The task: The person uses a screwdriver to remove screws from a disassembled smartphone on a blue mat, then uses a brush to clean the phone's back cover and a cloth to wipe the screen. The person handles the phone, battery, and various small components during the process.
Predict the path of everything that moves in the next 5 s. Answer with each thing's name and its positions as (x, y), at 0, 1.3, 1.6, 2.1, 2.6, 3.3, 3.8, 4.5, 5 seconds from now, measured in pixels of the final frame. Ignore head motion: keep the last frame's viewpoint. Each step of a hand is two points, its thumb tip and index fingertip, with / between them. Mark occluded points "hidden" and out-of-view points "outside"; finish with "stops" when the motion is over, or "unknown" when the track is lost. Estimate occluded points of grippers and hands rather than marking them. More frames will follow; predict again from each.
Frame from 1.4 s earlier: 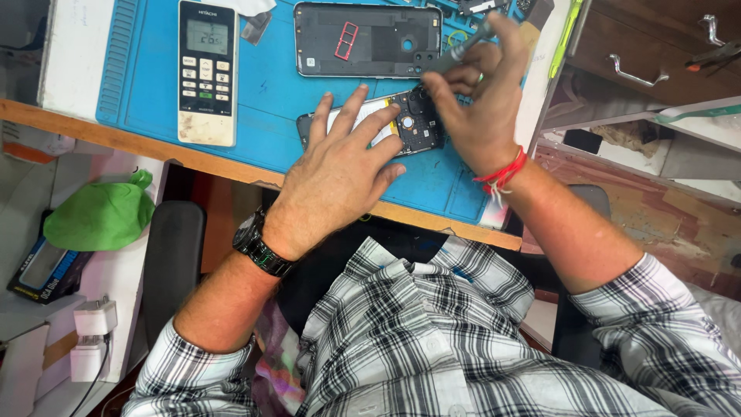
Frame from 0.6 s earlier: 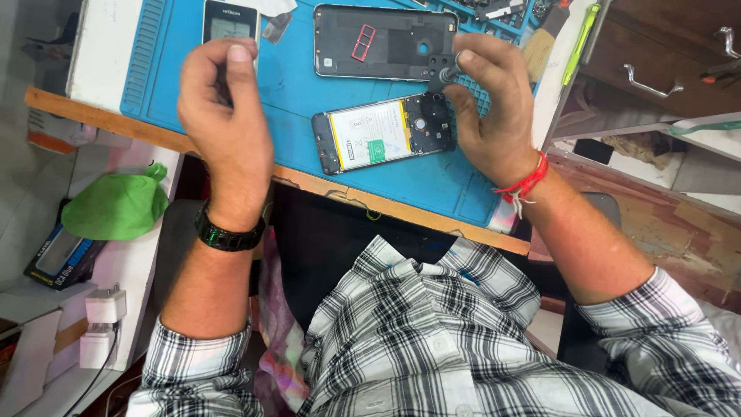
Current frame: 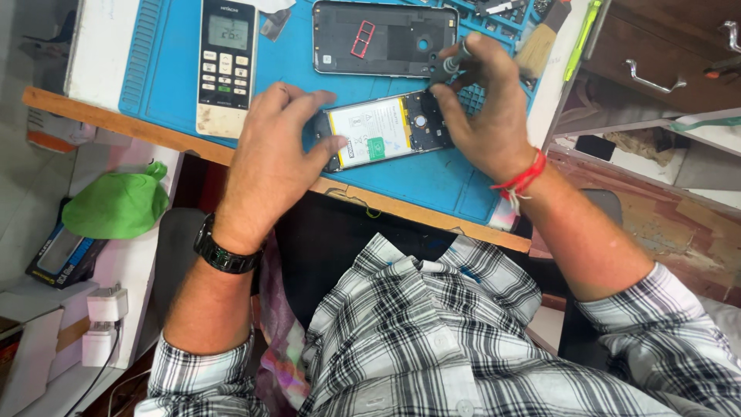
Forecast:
opened smartphone with exposed battery: (383, 131) (374, 126) (364, 131) (352, 131) stops
silver precision screwdriver: (452, 63) (512, 54) (380, 83) (351, 77) (351, 76) (342, 111) (334, 112) (327, 117) (330, 112)
left hand: (340, 141)/(328, 100) (310, 128)/(309, 100) (308, 127)/(311, 99) (288, 109)/(305, 98) (292, 115)/(305, 97) stops
right hand: (441, 84)/(477, 37) (488, 73)/(556, 21) (371, 104)/(410, 27) (335, 98)/(367, 25) (335, 96)/(369, 23) (340, 137)/(347, 88) (341, 128)/(329, 99) (334, 135)/(319, 110) (337, 133)/(324, 99)

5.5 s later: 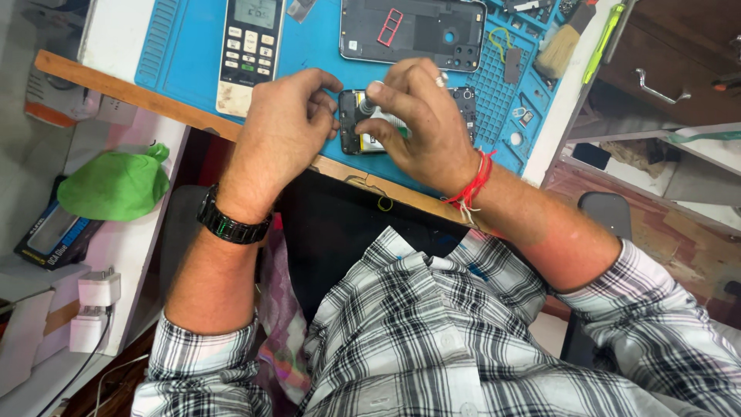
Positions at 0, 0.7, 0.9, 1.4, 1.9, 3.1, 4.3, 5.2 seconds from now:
silver precision screwdriver: (368, 100) (366, 106) (365, 107) (365, 105) (360, 108) (510, 20) (532, 81) (484, 111)
left hand: (327, 104)/(341, 86) (347, 122)/(345, 93) (348, 121)/(344, 93) (347, 121)/(343, 94) (346, 121)/(343, 92) (352, 122)/(341, 92) stops
right hand: (367, 125)/(369, 88) (368, 121)/(365, 91) (369, 125)/(371, 95) (366, 125)/(370, 90) (360, 132)/(366, 83) (490, 46)/outside (516, 98)/(590, 46) (462, 137)/(526, 80)

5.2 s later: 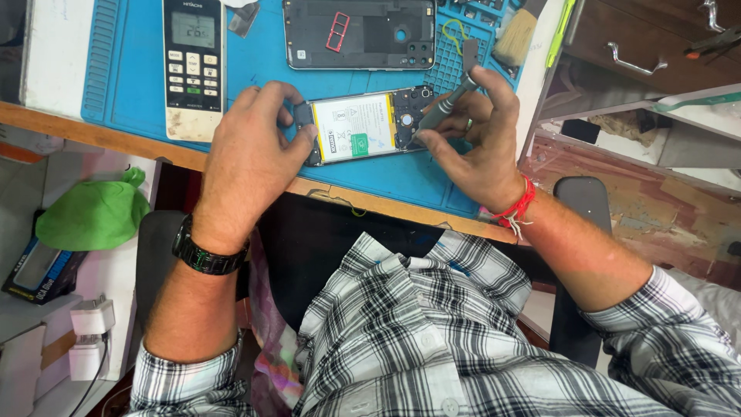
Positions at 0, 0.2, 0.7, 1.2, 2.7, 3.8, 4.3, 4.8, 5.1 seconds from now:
opened smartphone with exposed battery: (366, 126) (363, 127) (362, 128) (362, 130) (370, 165) stops
silver precision screwdriver: (442, 108) (438, 110) (418, 142) (415, 151) (502, 88) stops
dark phone back cover: (360, 32) (360, 32) (360, 32) (360, 32) (377, 20) (273, 11) (408, 192) (413, 190) (415, 186)
red-handled brush: (528, 14) (528, 14) (528, 14) (528, 14) outside (592, 108) (720, 240) (632, 217) (569, 247)
left hand: (312, 132)/(298, 106) (312, 132)/(298, 106) (312, 132)/(298, 106) (311, 132)/(296, 105) (334, 63)/outside (273, 29)/outside (331, 154)/(451, 150) (363, 138)/(455, 146) (375, 126)/(453, 153)
right hand: (426, 136)/(476, 73) (424, 137)/(472, 76) (415, 156)/(430, 126) (419, 160)/(427, 142) (510, 22)/outside (572, 148)/(563, 117) (613, 190)/(604, 161) (538, 173)/(523, 156) (460, 214)/(457, 195)

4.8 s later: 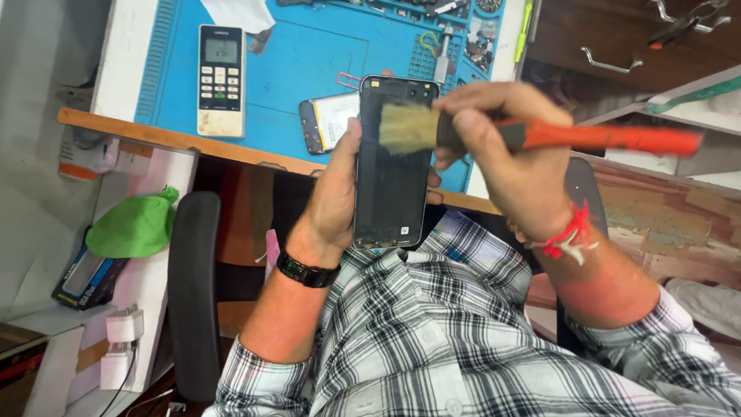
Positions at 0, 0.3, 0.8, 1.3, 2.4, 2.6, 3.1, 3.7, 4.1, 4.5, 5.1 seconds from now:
dark phone back cover: (394, 163) (397, 163) (426, 136) (410, 126) (402, 134) (411, 142) (454, 218) (460, 218) (447, 202) (444, 199) (449, 197)
red-handled brush: (535, 134) (494, 167) (481, 222) (503, 233) (479, 289) (497, 275) (577, 263) (500, 289) (498, 280) (489, 300) (484, 305)
left hand: (349, 118)/(423, 124) (360, 111)/(424, 132) (393, 113)/(440, 116) (376, 178)/(398, 87) (362, 190)/(389, 95) (368, 202)/(398, 100) (402, 292)/(425, 159) (406, 281)/(424, 164) (393, 251)/(406, 154) (394, 263)/(412, 155) (407, 268)/(419, 156)
right hand: (474, 121)/(466, 114) (420, 161)/(419, 150) (401, 247)/(400, 227) (436, 206)/(438, 189) (427, 226)/(413, 225) (422, 248)/(415, 245) (467, 231)/(470, 206) (439, 223)/(444, 201) (425, 223)/(424, 211) (426, 222)/(422, 212) (417, 257)/(414, 244)

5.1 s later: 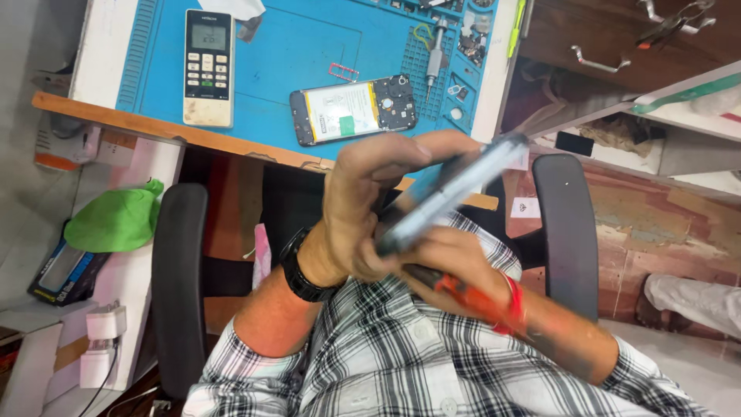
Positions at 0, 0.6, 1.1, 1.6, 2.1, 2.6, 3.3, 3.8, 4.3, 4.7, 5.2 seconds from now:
dark phone back cover: (448, 191) (345, 103) (368, 127) (385, 136) (385, 132) (374, 127) (373, 127) (368, 117) (363, 110) (400, 143) (414, 167)
red-handled brush: (480, 301) (539, 238) (609, 260) (543, 238) (547, 250) (529, 277) (597, 224) (529, 216) (514, 258) (573, 216) (620, 222)
left hand: (406, 263)/(418, 149) (267, 117)/(372, 84) (302, 98)/(371, 90) (328, 112)/(394, 103) (326, 105)/(386, 92) (319, 109)/(379, 92) (314, 105)/(371, 89) (308, 98)/(378, 79) (286, 81)/(373, 69) (325, 103)/(375, 42) (397, 175)/(409, 74)
right hand: (412, 253)/(410, 240) (423, 242)/(422, 229) (480, 179)/(505, 162) (435, 186)/(451, 171) (436, 187)/(446, 174) (441, 157)/(447, 148) (439, 132)/(449, 129) (434, 152)/(439, 140) (423, 211)/(427, 202) (469, 176)/(471, 137) (479, 177)/(484, 172)

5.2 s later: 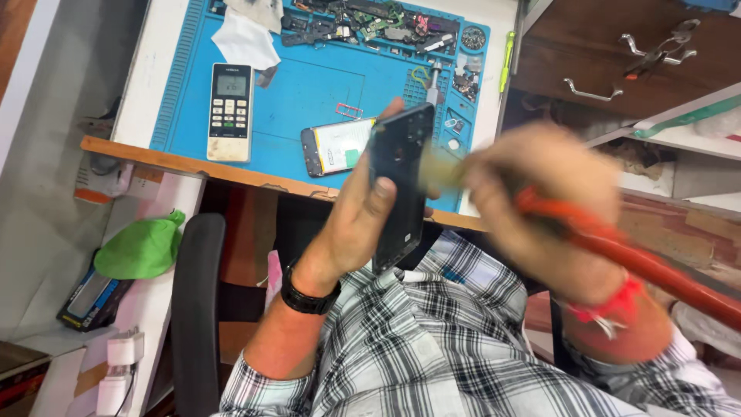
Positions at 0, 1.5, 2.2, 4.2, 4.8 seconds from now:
dark phone back cover: (402, 185) (405, 194) (470, 349) (197, 169) (330, 191)
red-handled brush: (585, 228) (518, 225) (497, 49) (460, 49) (460, 49)
white cloth: (245, 42) (245, 42) (245, 42) outside (385, 175)
left hand: (383, 190)/(398, 109) (369, 164)/(410, 110) (417, 387)/(465, 298) (146, 137)/(161, 108) (314, 151)/(315, 123)
right hand: (460, 193)/(465, 189) (459, 186)/(462, 169) (490, 73)/(506, 53) outside (396, 166)/(389, 161)

